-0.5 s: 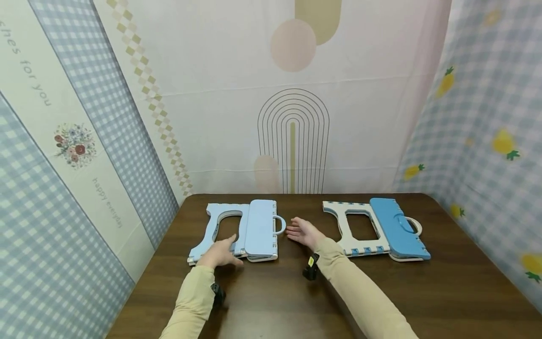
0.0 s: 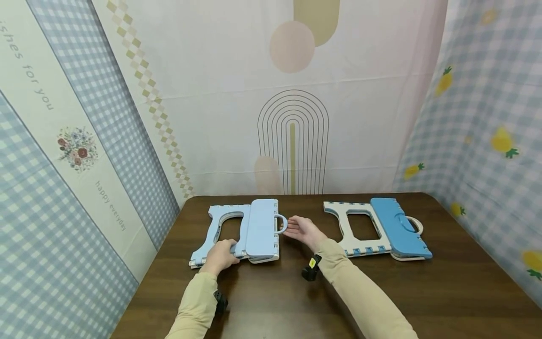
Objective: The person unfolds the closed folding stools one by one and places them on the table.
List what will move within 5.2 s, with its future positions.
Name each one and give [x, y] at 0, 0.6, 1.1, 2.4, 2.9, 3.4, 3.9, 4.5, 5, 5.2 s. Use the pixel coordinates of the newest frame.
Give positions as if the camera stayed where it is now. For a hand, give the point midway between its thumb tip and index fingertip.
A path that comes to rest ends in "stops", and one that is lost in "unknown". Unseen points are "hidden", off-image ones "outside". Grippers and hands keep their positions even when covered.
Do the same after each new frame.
light blue and white folding stool: [240, 232] [252, 217] [256, 217] [243, 220] [242, 222] [242, 223] [240, 220] stops
left hand: [240, 251] [248, 245] [255, 243] [252, 241] [250, 244] [249, 244] [239, 243] [237, 241] [229, 240] [227, 239]
right hand: [290, 219] [289, 195] [283, 180] [245, 177] [247, 239] [240, 243] [244, 239] [250, 237] stops

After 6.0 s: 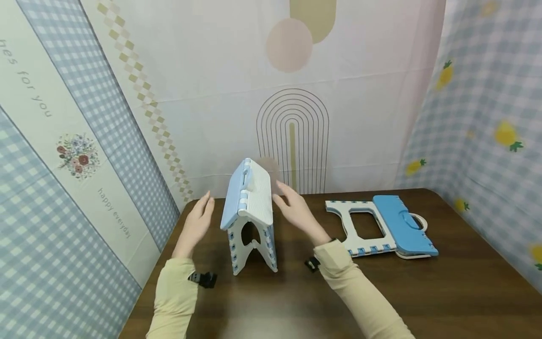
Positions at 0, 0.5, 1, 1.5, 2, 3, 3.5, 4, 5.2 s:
left hand: [214, 194] [237, 180] unknown
right hand: [276, 188] [243, 177] [244, 178] [248, 180] [253, 185] [254, 190] [253, 190] [252, 187] [416, 215]

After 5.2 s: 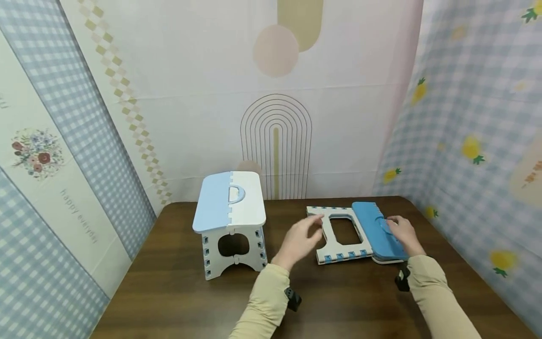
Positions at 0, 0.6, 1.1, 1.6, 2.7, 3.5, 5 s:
bright blue and white folding stool: [361, 233] [361, 232] [362, 232] [364, 216] [350, 206] [338, 209] [338, 210]
left hand: [324, 222] [345, 245] [347, 254] [344, 244] [342, 241] [336, 240] [336, 240]
right hand: [391, 217] [400, 228] [401, 229] [401, 197] [366, 174] [346, 172] [338, 231]

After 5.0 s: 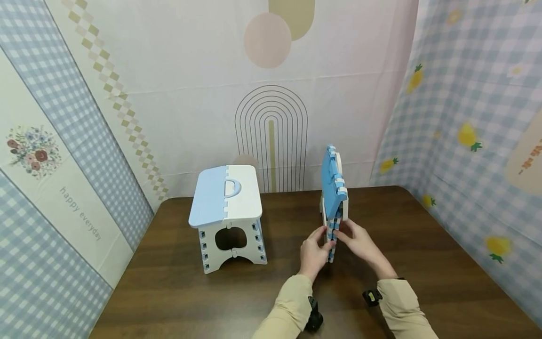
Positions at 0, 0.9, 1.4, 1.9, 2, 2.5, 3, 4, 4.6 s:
left hand: [333, 231] [331, 231] [324, 229] [322, 229] [322, 229] [322, 229] [310, 191] [342, 179] unknown
right hand: [336, 223] [349, 222] [355, 219] [360, 219] [361, 219] [364, 219] [374, 188] [349, 182] unknown

